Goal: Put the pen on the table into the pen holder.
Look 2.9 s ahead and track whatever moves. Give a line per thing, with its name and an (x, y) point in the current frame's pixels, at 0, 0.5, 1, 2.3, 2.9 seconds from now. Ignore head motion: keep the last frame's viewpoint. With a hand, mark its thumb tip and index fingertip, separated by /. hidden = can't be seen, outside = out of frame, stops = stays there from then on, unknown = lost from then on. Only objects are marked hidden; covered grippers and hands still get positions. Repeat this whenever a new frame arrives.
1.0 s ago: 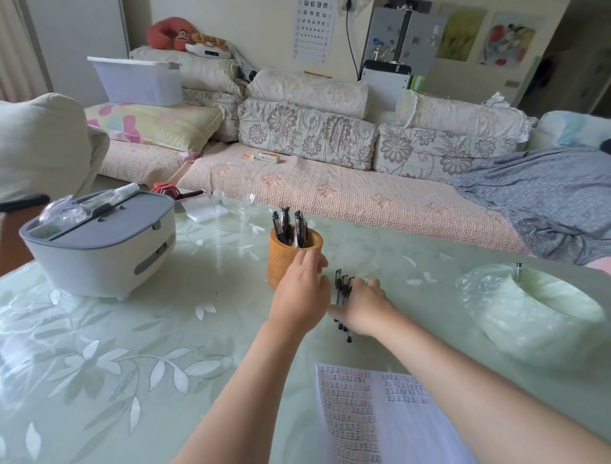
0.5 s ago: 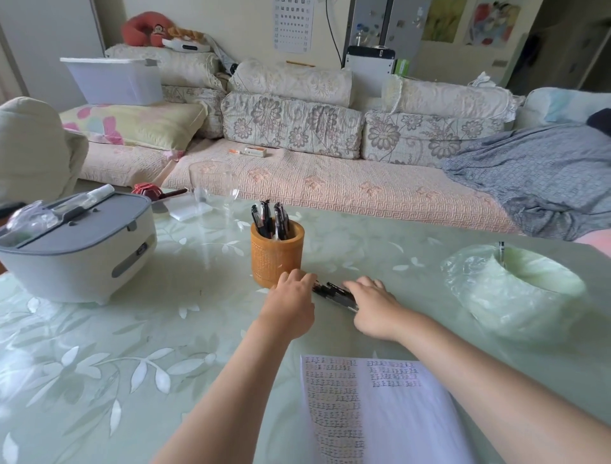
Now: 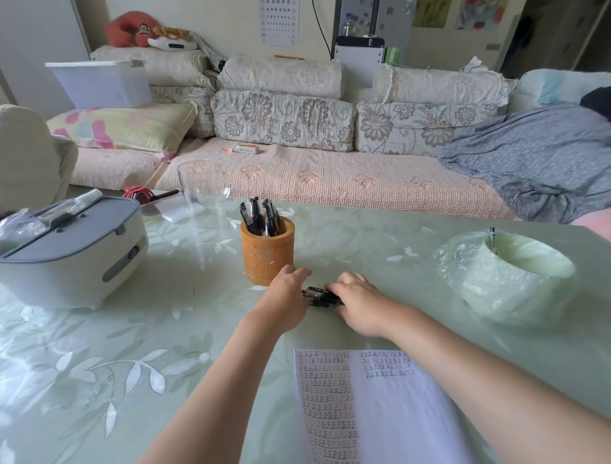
bunch of black pens: (323, 298) (322, 292) (319, 279) (289, 199) (278, 214)
left hand: (305, 296)/(311, 266) (315, 295)/(317, 281) (322, 244)/(330, 234) (263, 247)/(255, 227) (265, 243)/(256, 227)
right hand: (340, 305)/(328, 290) (343, 295)/(335, 293) (312, 281)/(304, 279) (285, 200)/(282, 192) (261, 213)/(283, 184)

